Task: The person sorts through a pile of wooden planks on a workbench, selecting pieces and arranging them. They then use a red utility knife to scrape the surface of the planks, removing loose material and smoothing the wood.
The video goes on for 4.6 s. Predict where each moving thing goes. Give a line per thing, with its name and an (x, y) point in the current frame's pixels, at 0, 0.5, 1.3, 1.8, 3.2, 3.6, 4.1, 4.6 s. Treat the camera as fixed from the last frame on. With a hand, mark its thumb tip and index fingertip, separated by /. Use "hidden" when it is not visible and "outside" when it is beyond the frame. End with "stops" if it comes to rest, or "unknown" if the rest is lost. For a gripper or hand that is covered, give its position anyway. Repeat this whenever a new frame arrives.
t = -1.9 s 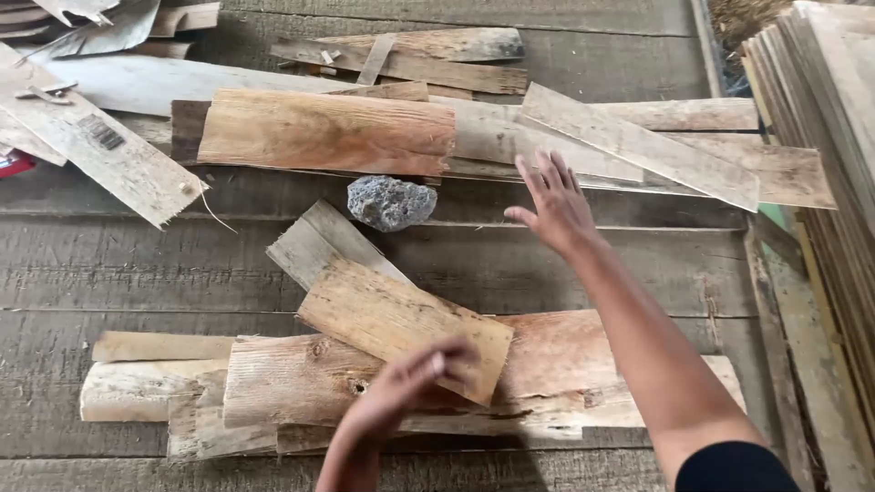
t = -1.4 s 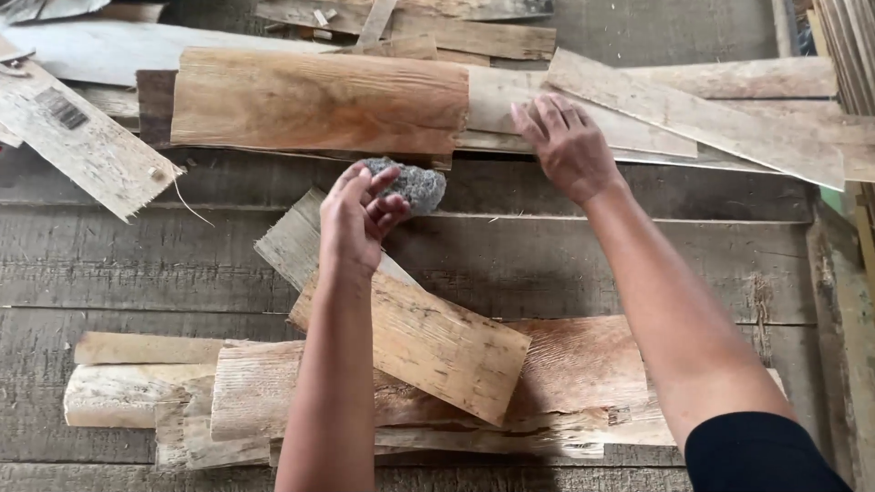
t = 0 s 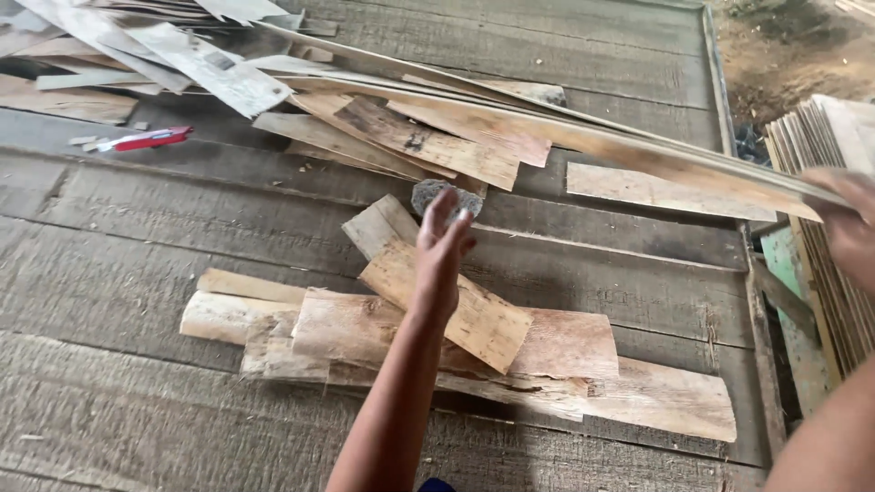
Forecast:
bundle of long pale veneer sheets: (520, 120) (631, 212) (322, 413) (280, 427) (184, 454) stops
short wide tan veneer piece: (451, 309) (451, 309) (451, 309) (405, 351) (224, 386) stops
small wood splinter: hidden hidden hidden (375, 258) (349, 262) (357, 261) outside hidden
left hand: (472, 217)/(453, 188) (510, 397)/(508, 347) (403, 469)/(412, 471) (366, 489)/(370, 486) outside (150, 490)/outside outside outside
right hand: (816, 195)/(797, 174) outside (445, 299)/(473, 278) (399, 355)/(434, 340) (350, 279)/(351, 262) (382, 273)/(371, 262) outside outside

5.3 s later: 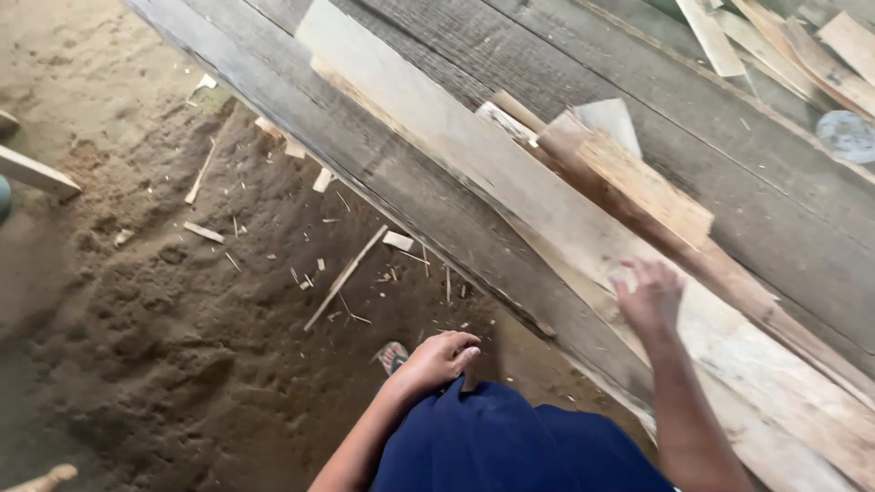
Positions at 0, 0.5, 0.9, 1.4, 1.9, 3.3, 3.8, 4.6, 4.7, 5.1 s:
long mottled veneer strip: hidden hidden hidden hidden outside outside (643, 78) (691, 259) stops
long orange veneer strip: hidden hidden hidden hidden outside outside (687, 123) (757, 295) stops
left hand: (475, 349)/(480, 341) (388, 267)/(397, 269) (453, 244)/(458, 244) (509, 169)/(518, 174) (627, 41)/(635, 38) (663, 0)/outside (645, 81)/(656, 92) (755, 290)/(747, 303) (751, 308)/(754, 318) outside
right hand: (616, 279)/(622, 265) (507, 273)/(514, 262) (542, 256)/(545, 248) (614, 149)/(615, 144) (667, 57)/(673, 47) outside (855, 153)/(842, 160) outside outside outside

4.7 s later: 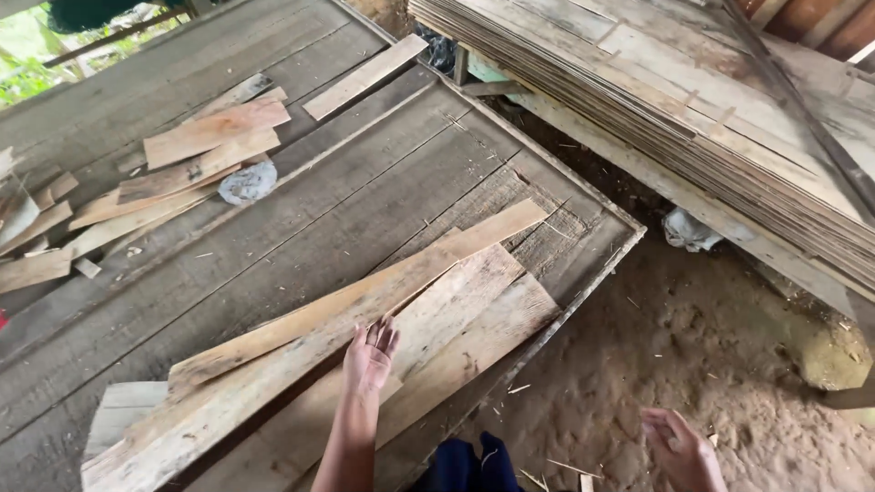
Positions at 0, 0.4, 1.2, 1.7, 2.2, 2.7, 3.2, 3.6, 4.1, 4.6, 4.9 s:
long mottled veneer strip: (280, 369) (280, 369) (280, 369) (280, 369) (280, 369) (280, 369) (286, 361) (263, 441) stops
long orange veneer strip: (362, 294) (362, 294) (362, 294) (362, 294) (362, 294) (362, 294) (362, 294) (362, 294) (301, 359) (303, 350) (306, 350)
short narrow pale veneer strip: (365, 77) (365, 77) (365, 77) (365, 77) (391, 81) (419, 180) stops
left hand: (360, 325)/(372, 321) (451, 272)/(466, 272) (416, 188)/(419, 185) (416, 131)/(414, 134) (430, 152)/(431, 147) (478, 268)/(477, 263) (409, 368)/(402, 360) outside outside outside outside
right hand: (647, 428)/(644, 414) (610, 325)/(607, 315) (453, 166)/(450, 171) (386, 78)/(362, 62) (381, 81)/(369, 46) (447, 257)/(412, 234) (449, 271)/(403, 248) (382, 354)/(353, 315) (320, 362)/(333, 337) (320, 343)/(320, 314) (310, 354)/(314, 323)

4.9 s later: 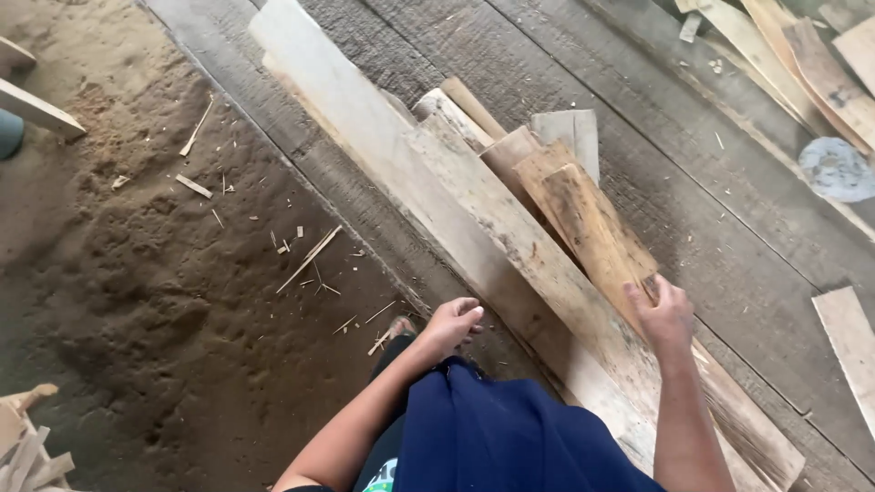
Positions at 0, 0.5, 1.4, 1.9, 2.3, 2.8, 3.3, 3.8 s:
long orange veneer strip: (629, 280) (627, 276) (502, 183) hidden hidden hidden hidden hidden
left hand: (482, 309)/(475, 302) (487, 264)/(477, 274) (264, 193)/(281, 192) (189, 86)/(204, 89) outside outside outside outside
right hand: (626, 287)/(655, 280) (642, 260)/(661, 284) (354, 147)/(353, 128) (275, 73)/(270, 63) outside outside outside outside

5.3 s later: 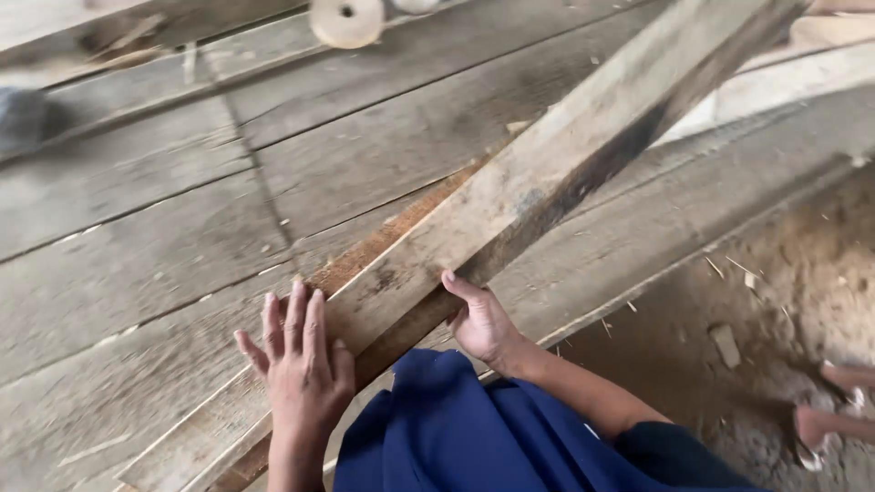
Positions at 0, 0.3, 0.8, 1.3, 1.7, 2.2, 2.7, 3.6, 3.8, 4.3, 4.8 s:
long pale veneer strip: (506, 198) (581, 203) (586, 183) (569, 162) (557, 166) (551, 171) (548, 246) (558, 251) (560, 251) (552, 264) (480, 259)
stack of long brown veneer strips: (506, 239) (555, 243) (531, 245) (509, 222) (495, 211) stops
left hand: (336, 347)/(319, 295) (437, 285)/(439, 238) (485, 303)/(463, 240) (475, 263)/(455, 210) (475, 252)/(457, 212) (498, 241)/(472, 231) (526, 258)/(491, 249) (518, 268)/(519, 272) (517, 271)/(517, 274) (472, 307)/(479, 308) (558, 301)/(551, 282)
right hand: (444, 275)/(441, 272) (527, 250)/(508, 261) (563, 261)/(562, 216) (557, 227)/(543, 186) (556, 201)/(544, 164) (564, 164)/(555, 155) (549, 231)/(539, 238) (587, 260)/(563, 231) (585, 269)/(562, 228) (570, 256)/(565, 235) (649, 298)/(650, 288)

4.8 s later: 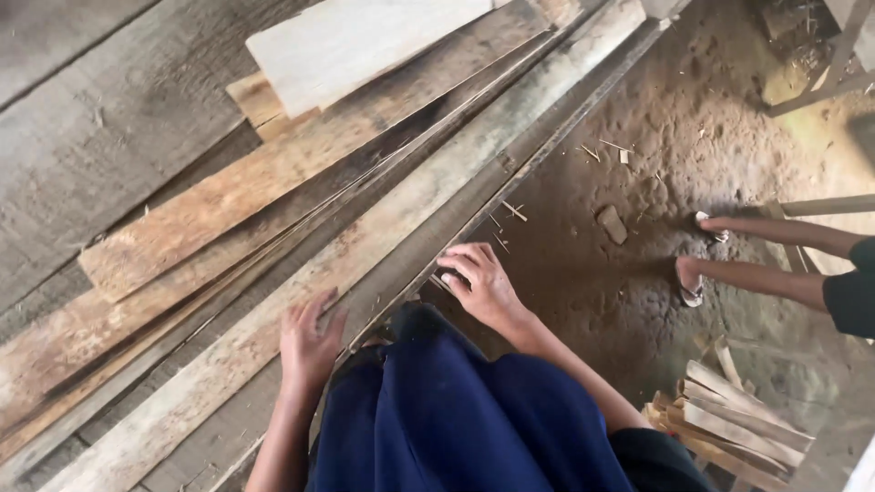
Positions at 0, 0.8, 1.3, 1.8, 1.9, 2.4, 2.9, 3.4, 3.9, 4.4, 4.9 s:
left hand: (345, 312)/(333, 291) (453, 183)/(441, 156) (464, 97)/(459, 112) (497, 84)/(510, 90) (510, 55)/(516, 61) outside outside outside outside outside outside
right hand: (445, 276)/(440, 266) (609, 166)/(607, 158) (655, 131)/(654, 124) outside outside outside outside outside outside outside outside

